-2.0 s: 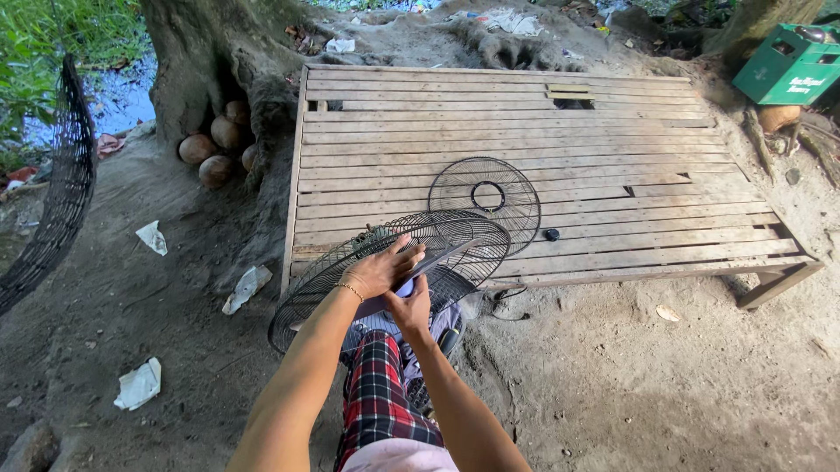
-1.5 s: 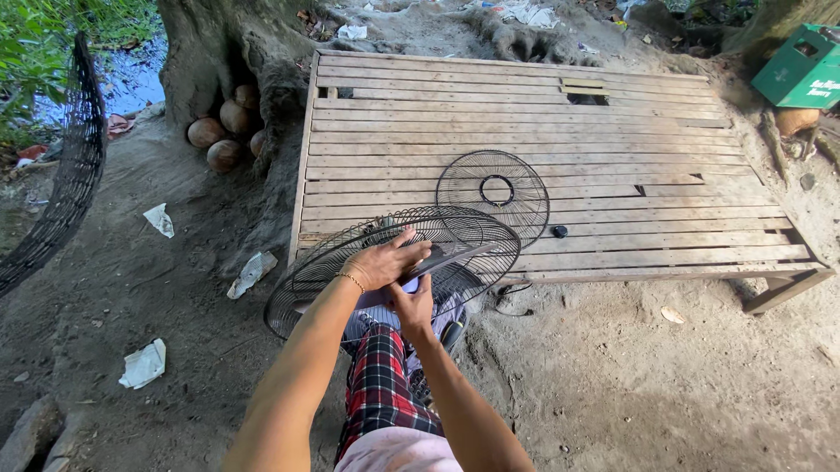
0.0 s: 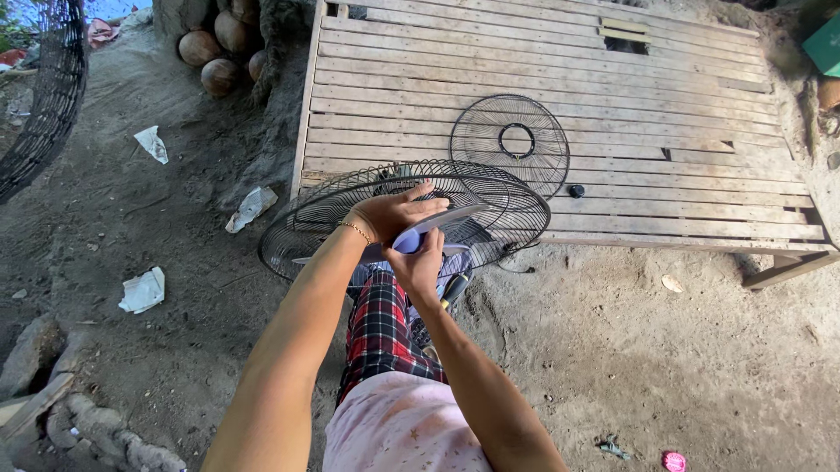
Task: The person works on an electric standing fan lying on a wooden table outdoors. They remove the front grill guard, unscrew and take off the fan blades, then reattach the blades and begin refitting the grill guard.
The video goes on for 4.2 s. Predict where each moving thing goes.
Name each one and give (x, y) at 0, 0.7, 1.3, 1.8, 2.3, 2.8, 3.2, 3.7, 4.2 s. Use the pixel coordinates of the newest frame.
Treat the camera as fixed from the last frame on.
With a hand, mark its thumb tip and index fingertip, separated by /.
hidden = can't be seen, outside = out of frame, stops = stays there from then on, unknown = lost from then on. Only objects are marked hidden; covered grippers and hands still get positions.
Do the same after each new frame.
electric standing fan with black wire rear guard: (407, 210) (403, 228) (402, 231) (414, 224) (434, 252) (430, 305) (428, 307) (418, 329) (414, 337)
purple plastic fan blade: (409, 239) (404, 252) (405, 258) (411, 249) (415, 281) (442, 328) (434, 329) (425, 355) (419, 362)
left hand: (434, 227)/(451, 207) (403, 293)/(383, 241) (412, 284)/(394, 248) (414, 290)/(386, 228) (277, 215)/(291, 213) (375, 278)/(452, 257) (378, 288)/(445, 266) (371, 302)/(438, 286) (373, 310)/(438, 292)
right hand: (388, 245)/(414, 225) (403, 274)/(420, 243) (409, 273)/(420, 245) (406, 277)/(427, 235) (396, 289)/(443, 265) (421, 320)/(444, 310) (411, 321)/(447, 320) (406, 352)/(439, 350) (399, 356)/(437, 354)

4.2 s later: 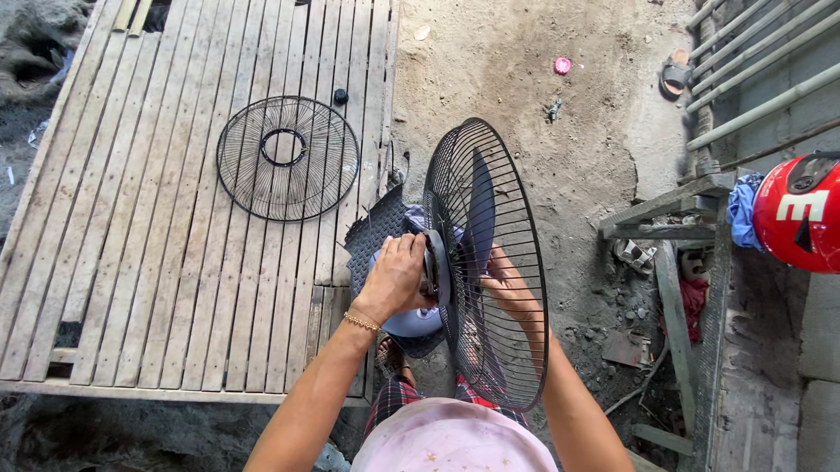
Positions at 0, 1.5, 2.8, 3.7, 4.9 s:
electric standing fan with black wire rear guard: (459, 265) (444, 256) (449, 260) (382, 242) (347, 230)
purple plastic fan blade: (479, 262) (463, 251) (468, 255) (403, 251) (370, 248)
left hand: (434, 304)/(421, 237) (418, 291)/(413, 231) (423, 294)/(418, 233) (353, 313)/(349, 298) (356, 274)/(331, 266)
right hand: (475, 281)/(472, 245) (445, 282)/(448, 244) (465, 273)/(456, 245) (423, 249)/(399, 218) (397, 253)/(360, 229)

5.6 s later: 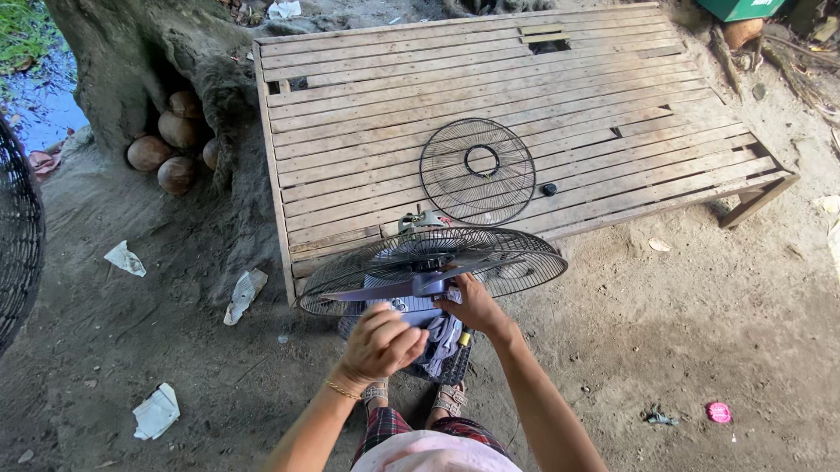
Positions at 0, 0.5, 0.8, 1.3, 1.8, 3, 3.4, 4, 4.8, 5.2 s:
screwdriver with black and yellow handle: (465, 340) (465, 340) (465, 340) (465, 340) (465, 340) (465, 340) (461, 340) (462, 339) (454, 336) (449, 294)
left hand: (424, 329)/(413, 316) (434, 310)/(419, 268) (434, 305)/(417, 266) (433, 306)/(429, 264) (430, 322)/(417, 275) (440, 302)/(428, 273) (435, 300)/(432, 282) (441, 307)/(432, 287) (433, 270)/(424, 274) (433, 268)/(423, 271)
right hand: (434, 304)/(442, 265) (430, 299)/(447, 265) (429, 294)/(445, 260) (441, 304)/(450, 270) (428, 307)/(439, 267) (489, 322)/(490, 323) (445, 351)/(466, 347) (450, 348)/(470, 330) (463, 330)/(473, 319) (459, 300)/(458, 281)

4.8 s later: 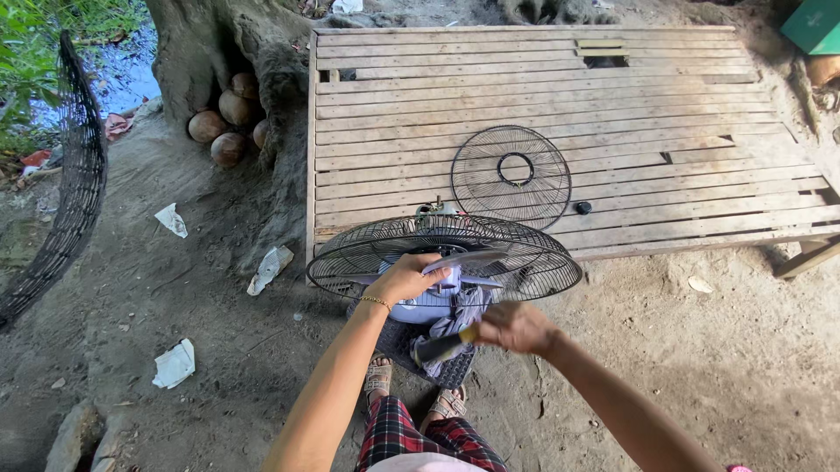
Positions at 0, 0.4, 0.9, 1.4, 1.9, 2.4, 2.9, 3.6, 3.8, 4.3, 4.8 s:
purple plastic fan blade: (444, 274) (444, 271) (442, 274) (438, 273) (444, 276) (437, 272) (433, 274) (426, 279) (425, 280) (426, 270) (424, 272)
screwdriver with black and yellow handle: (459, 340) (461, 296) (477, 312) (498, 301) (488, 325) (507, 338) (526, 317) (480, 282) (473, 281) (466, 279) (465, 279)
left hand: (450, 270)/(441, 273) (450, 269)/(440, 270) (441, 306)/(442, 255) (442, 303)/(435, 253) (446, 302)/(437, 267) (446, 297)/(437, 264) (438, 292)/(435, 261) (430, 299)/(428, 265) (434, 298)/(418, 261) stops
right hand: (471, 336)/(484, 326) (473, 305)/(474, 286) (488, 314)/(491, 302) (511, 329)/(509, 308) (507, 339)/(494, 339) (480, 291)/(479, 299) (494, 299)/(495, 298) (467, 284)/(467, 271) (462, 285)/(469, 276) stops

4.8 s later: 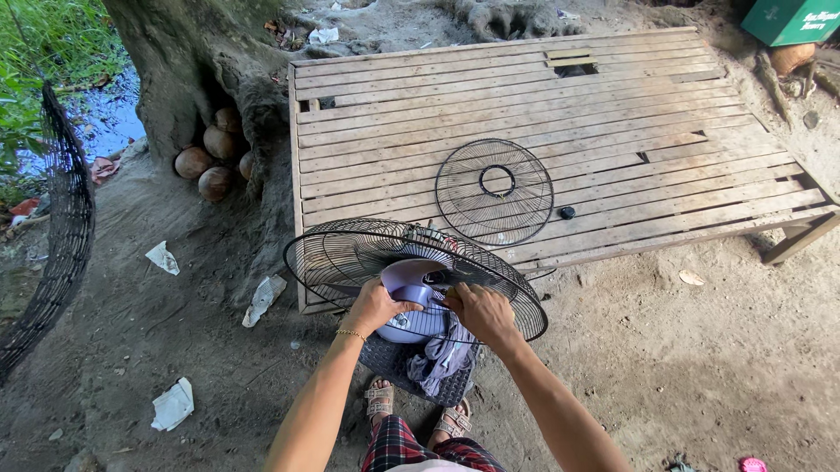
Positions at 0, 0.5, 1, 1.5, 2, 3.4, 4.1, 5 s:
purple plastic fan blade: (411, 290) (412, 294) (413, 296) (408, 290) (399, 284) (387, 282) (399, 285) (400, 281)
screwdriver with black and yellow handle: (450, 294) (453, 296) (454, 293) (450, 291) (441, 288) (428, 299) stops
left hand: (424, 311)/(403, 281) (423, 315)/(413, 281) (414, 314)/(415, 292) (386, 292)/(374, 279) (427, 269)/(378, 280) (405, 272)/(370, 279) (414, 305)/(394, 268) (404, 292)/(393, 263)
right hand: (444, 298)/(458, 295) (444, 301)/(457, 293) (458, 302)/(459, 287) (447, 303)/(450, 280) (442, 306)/(446, 275) (434, 306)/(443, 301) (441, 303)/(447, 293) (438, 305)/(448, 308)

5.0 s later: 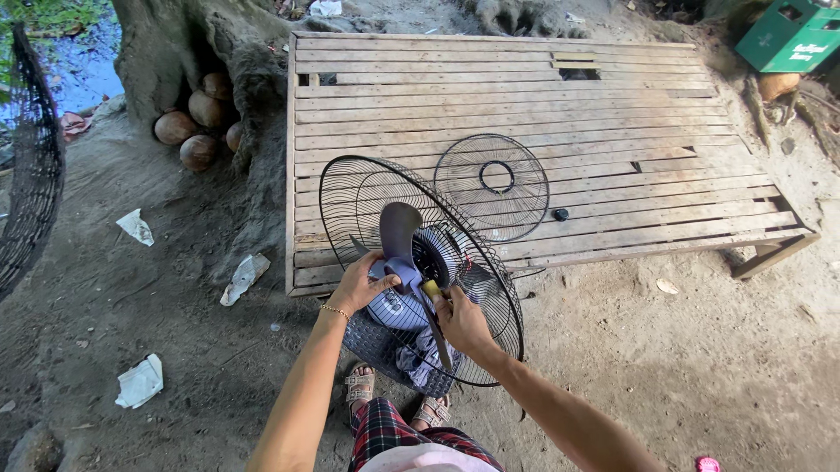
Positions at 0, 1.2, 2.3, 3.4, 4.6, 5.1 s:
purple plastic fan blade: (400, 270) (409, 281) (393, 276) (409, 275) (404, 292) (415, 297)
screwdriver with black and yellow handle: (432, 290) (447, 294) (435, 294) (459, 300) (455, 315) (463, 311)
left hand: (405, 282)/(394, 252) (409, 293)/(396, 266) (419, 284)/(388, 261) (419, 302)/(407, 254) (426, 315)/(401, 278) (429, 317)/(420, 286)
right hand: (436, 297)/(445, 301) (451, 303)/(458, 306) (439, 306)/(450, 304) (468, 312)/(469, 298) (459, 331)/(466, 305) (467, 327)/(470, 306)

